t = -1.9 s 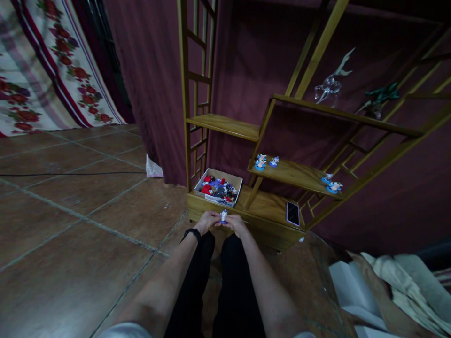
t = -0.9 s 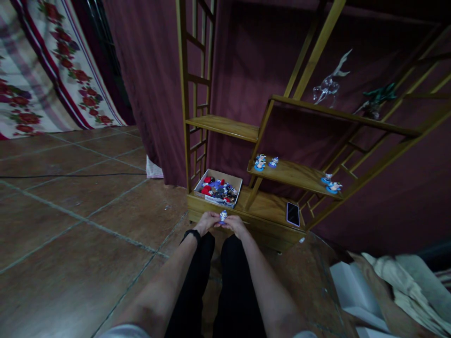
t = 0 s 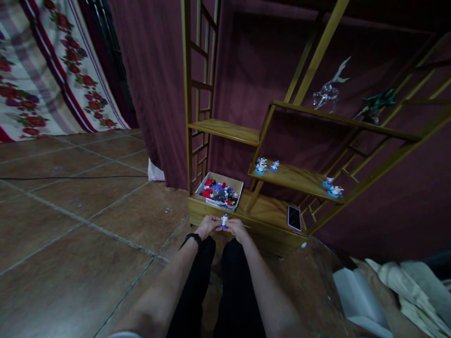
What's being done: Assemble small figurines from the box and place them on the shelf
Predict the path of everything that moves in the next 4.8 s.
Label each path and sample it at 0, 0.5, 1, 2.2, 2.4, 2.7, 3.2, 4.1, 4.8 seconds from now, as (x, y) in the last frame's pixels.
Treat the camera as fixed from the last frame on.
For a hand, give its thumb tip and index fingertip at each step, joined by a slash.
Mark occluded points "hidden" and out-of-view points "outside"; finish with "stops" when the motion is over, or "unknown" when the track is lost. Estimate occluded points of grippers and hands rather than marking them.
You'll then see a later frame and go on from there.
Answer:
right hand: (222, 222)/(224, 223) (221, 222)/(223, 222) (222, 221)/(223, 221) (227, 217)/(226, 218) (230, 213)/(227, 216) (232, 212)/(229, 215) stops

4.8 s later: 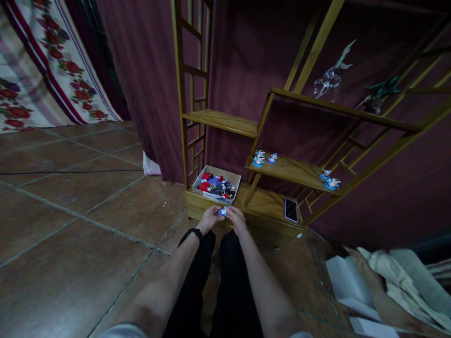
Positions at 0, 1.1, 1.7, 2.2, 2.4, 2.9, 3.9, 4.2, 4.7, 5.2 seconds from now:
purple and white figurine on round base: (223, 212) (225, 212) (225, 210) (228, 210) (228, 211) (252, 195) (271, 164) stops
left hand: (225, 220)/(222, 211) (224, 213)/(224, 211) (223, 213)/(222, 211) (226, 211)/(224, 211) (227, 212)/(225, 211) (227, 210)/(225, 209) stops
right hand: (227, 209)/(227, 208) (225, 213)/(226, 207) (227, 209)/(227, 207) (227, 210)/(228, 206) (227, 212)/(228, 207) (251, 196)/(252, 191) (270, 168)/(274, 158) (269, 169)/(273, 160) (280, 160)/(282, 157) (270, 162)/(271, 154)

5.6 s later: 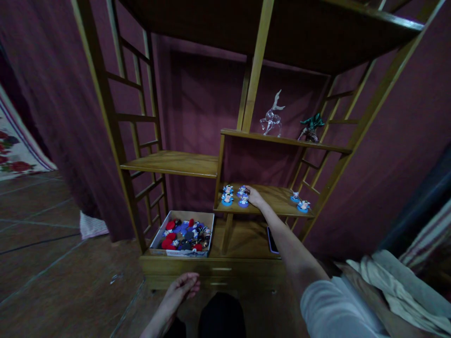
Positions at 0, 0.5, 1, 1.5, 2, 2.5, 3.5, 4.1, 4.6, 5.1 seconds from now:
left hand: (197, 277)/(198, 277) (196, 279)/(197, 279) (195, 279)/(196, 279) (197, 280)/(198, 279) (196, 279)/(196, 280) (187, 281)/(189, 280) (180, 280)/(182, 279) stops
right hand: (241, 197)/(239, 188) (242, 198)/(239, 189) (250, 198)/(249, 190) (245, 208)/(244, 195) (245, 208)/(244, 196) (252, 196)/(249, 193) (245, 198)/(241, 191) (249, 196)/(247, 188) (244, 208)/(243, 194) (243, 208)/(243, 194)

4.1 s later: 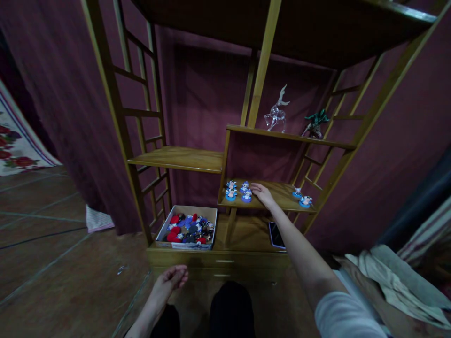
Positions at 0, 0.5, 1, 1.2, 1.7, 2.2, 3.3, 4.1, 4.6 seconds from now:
left hand: (186, 270)/(187, 269) (187, 271)/(188, 269) (187, 270)/(187, 268) (187, 270)/(187, 269) (172, 271)/(172, 267) (167, 231)/(166, 226) (154, 226)/(153, 221) (156, 224)/(155, 219) (162, 222)/(161, 218)
right hand: (253, 191)/(250, 184) (247, 202)/(246, 189) (247, 203)/(246, 189) (247, 203)/(246, 189) (249, 197)/(249, 189) (260, 193)/(260, 187) (188, 234)/(184, 233) (204, 227)/(200, 225) (196, 226)/(190, 223)

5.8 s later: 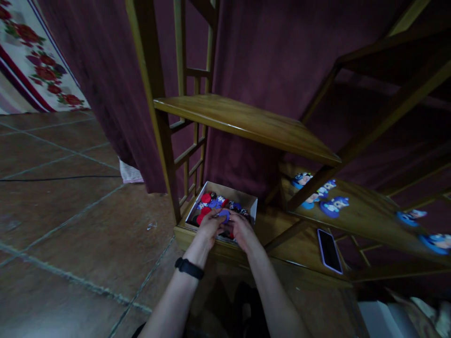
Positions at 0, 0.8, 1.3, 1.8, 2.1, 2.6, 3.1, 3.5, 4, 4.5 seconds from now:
round purple base: (224, 216) (207, 208) (214, 208) (219, 212) (220, 214) (221, 216) (223, 215) (223, 216) (224, 215) (225, 219)
left hand: (228, 218)/(227, 210) (208, 208)/(208, 204) (210, 209)/(213, 207) (219, 211)/(217, 211) (221, 210)/(219, 212) (222, 211)/(220, 213) (225, 214)/(220, 212) (224, 216)/(219, 213) stops
right hand: (228, 217)/(223, 211) (230, 219)/(230, 211) (234, 212)/(233, 206) (230, 212)/(230, 205) (229, 214)/(229, 206) (229, 215)/(227, 208) (231, 215)/(230, 208) (231, 216)/(229, 210) (230, 215)/(227, 209) (230, 217)/(225, 212)

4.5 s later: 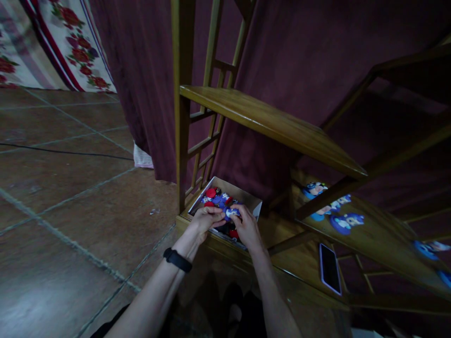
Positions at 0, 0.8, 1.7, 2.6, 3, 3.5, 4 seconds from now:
round purple base: (228, 216) (233, 205) (235, 205) (237, 207) (238, 207) (232, 208) (225, 218)
left hand: (227, 215)/(222, 211) (231, 209)/(228, 203) (233, 210)/(234, 198) (234, 210)/(236, 203) (233, 211)/(237, 205) (231, 210)/(234, 209) (226, 210)/(225, 208)
right hand: (234, 215)/(230, 209) (235, 213)/(238, 201) (238, 212)/(240, 205) (247, 212)/(244, 209) (244, 213)/(241, 209) (239, 214)/(236, 212) (231, 215)/(231, 213)

